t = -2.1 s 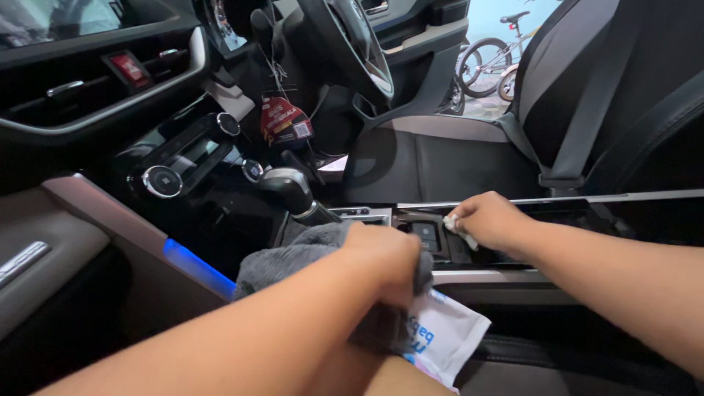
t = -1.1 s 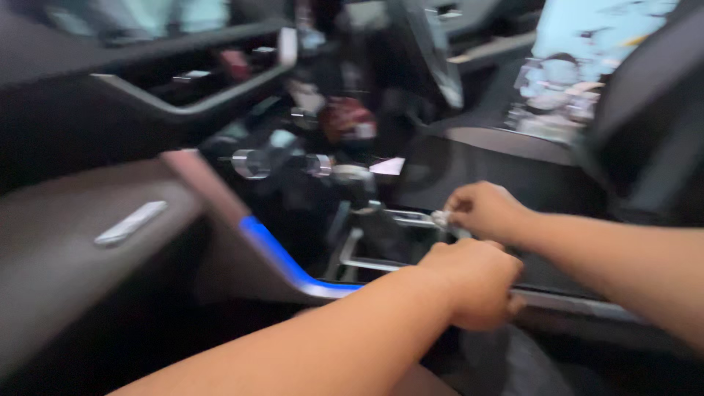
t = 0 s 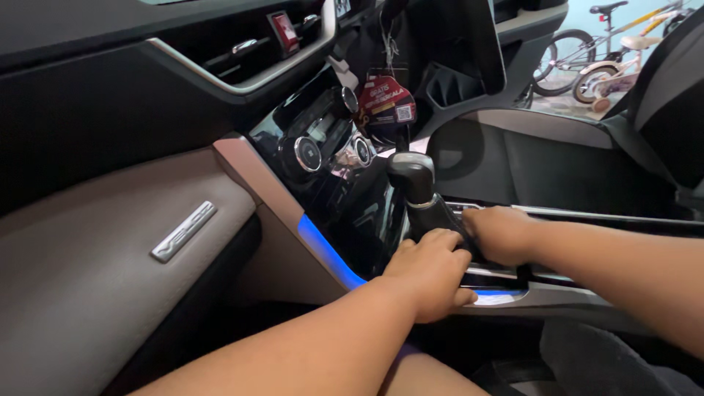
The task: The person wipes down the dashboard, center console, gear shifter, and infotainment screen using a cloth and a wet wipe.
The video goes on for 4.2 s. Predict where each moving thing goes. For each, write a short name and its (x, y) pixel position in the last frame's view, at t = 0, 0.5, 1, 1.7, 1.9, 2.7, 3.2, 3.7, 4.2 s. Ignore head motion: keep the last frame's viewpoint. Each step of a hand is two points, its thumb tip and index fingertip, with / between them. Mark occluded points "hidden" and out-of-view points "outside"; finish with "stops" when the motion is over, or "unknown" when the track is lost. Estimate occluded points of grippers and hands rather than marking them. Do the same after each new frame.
crumpled white wet wipe: hidden (488, 203) (466, 249) (472, 251) (475, 250) (471, 225) (469, 211) (461, 256) (460, 163)
left hand: (472, 304)/(464, 265) (438, 176)/(425, 148) (433, 173)/(417, 161) (435, 175)/(421, 164) (432, 169)/(420, 160) (434, 175)/(419, 167) (432, 178)/(417, 168) (400, 153)/(405, 162) (389, 158)/(395, 168)
right hand: (479, 240)/(471, 231) (494, 199)/(490, 192) (481, 253)/(468, 255) (479, 252)/(470, 254) (480, 259)/(476, 263) (472, 259)/(472, 255) (477, 219)/(468, 216) (472, 259)/(461, 257) (469, 163)/(452, 159)

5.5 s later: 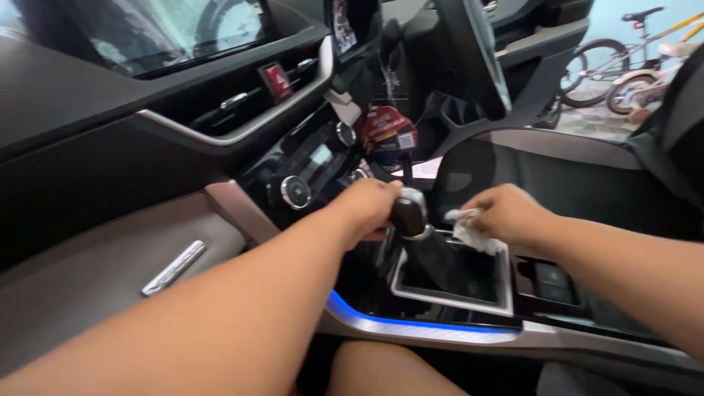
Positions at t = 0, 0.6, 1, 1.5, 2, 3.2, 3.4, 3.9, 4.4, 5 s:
crumpled white wet wipe: (471, 231) (476, 238) (440, 224) (440, 224) (593, 244) (381, 164) (354, 179) (314, 232) (336, 194) (292, 135)
left hand: (401, 185)/(406, 200) (402, 184)/(408, 200) (402, 186)/(406, 200) (400, 185)/(407, 199) (394, 188)/(398, 197) (400, 186)/(401, 191) (395, 195)/(389, 217) (392, 252)/(399, 258) (362, 269)/(368, 258) (271, 201)/(273, 177)
right hand: (471, 227)/(462, 218) (501, 247)/(478, 237) (458, 234)/(440, 231) (453, 233)/(442, 229) (610, 255)/(595, 243) (387, 162)/(384, 163) (352, 172)/(350, 172) (312, 225)/(316, 217) (336, 195)/(332, 186) (299, 134)/(297, 126)

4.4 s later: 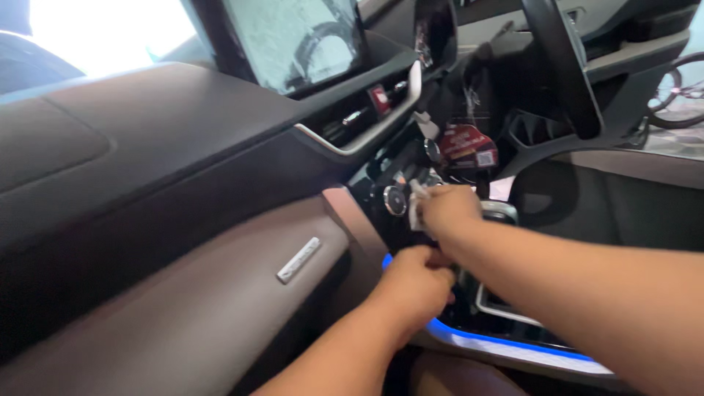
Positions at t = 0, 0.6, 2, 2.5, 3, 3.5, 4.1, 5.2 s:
crumpled white wet wipe: (418, 205) (391, 148) (393, 39) (385, 10) (375, 55) (310, 89) (300, 90) (385, 62)
left hand: (451, 274)/(455, 265) (379, 205)/(380, 185) (427, 152)/(440, 142) (429, 133)/(445, 124) (425, 127)/(437, 118) (420, 132)/(436, 123) (429, 130)/(442, 123) (405, 119)/(411, 87)
right hand: (419, 205)/(414, 197) (398, 148)/(395, 141) (363, 51)/(366, 74) (367, 55)/(371, 62) (374, 67)/(383, 57) (349, 76)/(320, 92) (342, 83)/(311, 91) (385, 85)/(388, 76)

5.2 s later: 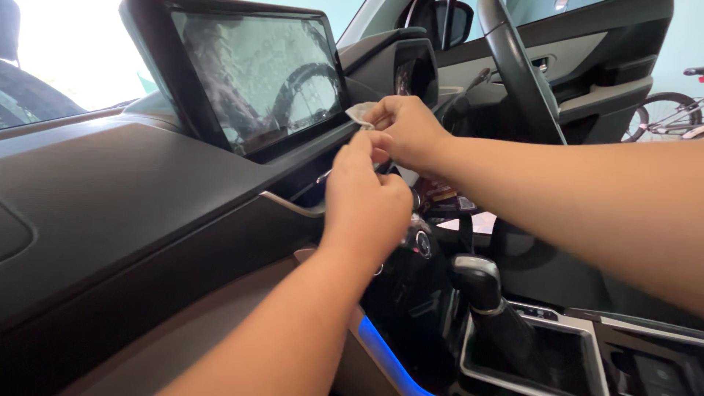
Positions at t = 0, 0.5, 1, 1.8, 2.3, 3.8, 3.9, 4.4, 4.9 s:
crumpled white wet wipe: (362, 113) (347, 124) (366, 130) (380, 140) (366, 136) (511, 231) (510, 232) (551, 242) (510, 235)
left hand: (383, 181)/(387, 146) (380, 192)/(379, 155) (385, 202)/(388, 172) (375, 209)/(382, 193) (373, 213)/(381, 196) (385, 191)/(391, 154) (431, 222)/(434, 183) (496, 283)/(476, 273) (489, 261)/(476, 263)
right hand: (363, 137)/(366, 127) (358, 162)/(347, 137) (364, 154)/(358, 149) (381, 149)/(380, 139) (377, 147)/(362, 137) (526, 237)/(513, 231) (524, 240)/(514, 236) (568, 230)/(543, 237) (526, 234)/(514, 230)

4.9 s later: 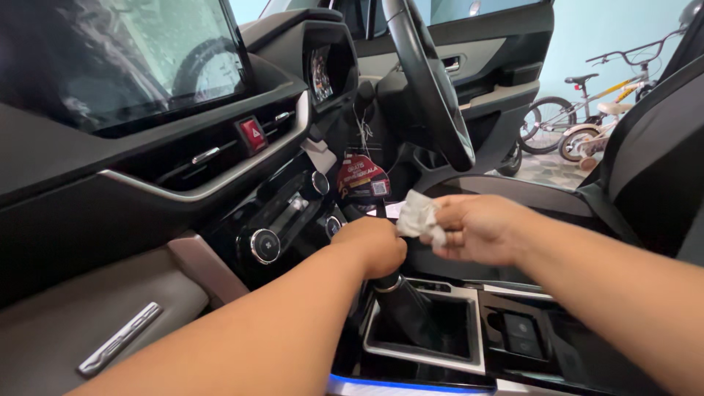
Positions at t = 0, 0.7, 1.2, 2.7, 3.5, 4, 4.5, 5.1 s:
crumpled white wet wipe: (419, 218) (370, 106) (388, 131) (371, 95) (355, 95) (371, 91) (383, 89) (374, 81)
left hand: (398, 243)/(389, 246) (405, 242)/(394, 246) (404, 253)/(395, 252) (362, 91)/(373, 87) (352, 99)/(367, 92) (363, 88)/(374, 76) (385, 86)/(386, 83) (372, 86)/(371, 88)
right hand: (433, 217)/(423, 214) (376, 94)/(361, 76) (394, 129)/(386, 121) (402, 134)/(397, 132) (372, 121)/(366, 120) (400, 94)/(397, 89) (414, 117)/(428, 66) (414, 117)/(427, 67)

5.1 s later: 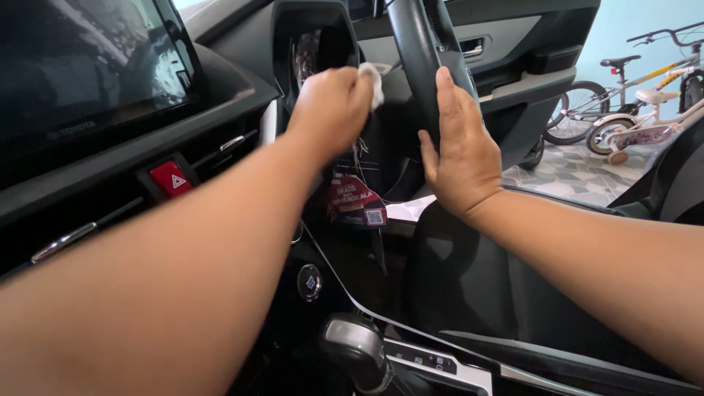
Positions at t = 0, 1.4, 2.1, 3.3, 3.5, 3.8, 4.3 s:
crumpled white wet wipe: (372, 82) (337, 112) (341, 97) hidden hidden hidden hidden
left hand: (369, 90)/(368, 92) (326, 92)/(332, 99) (341, 102)/(338, 102) (336, 105)/(332, 99) (325, 112)/(322, 108) (321, 114)/(319, 109) (339, 124)/(347, 116)

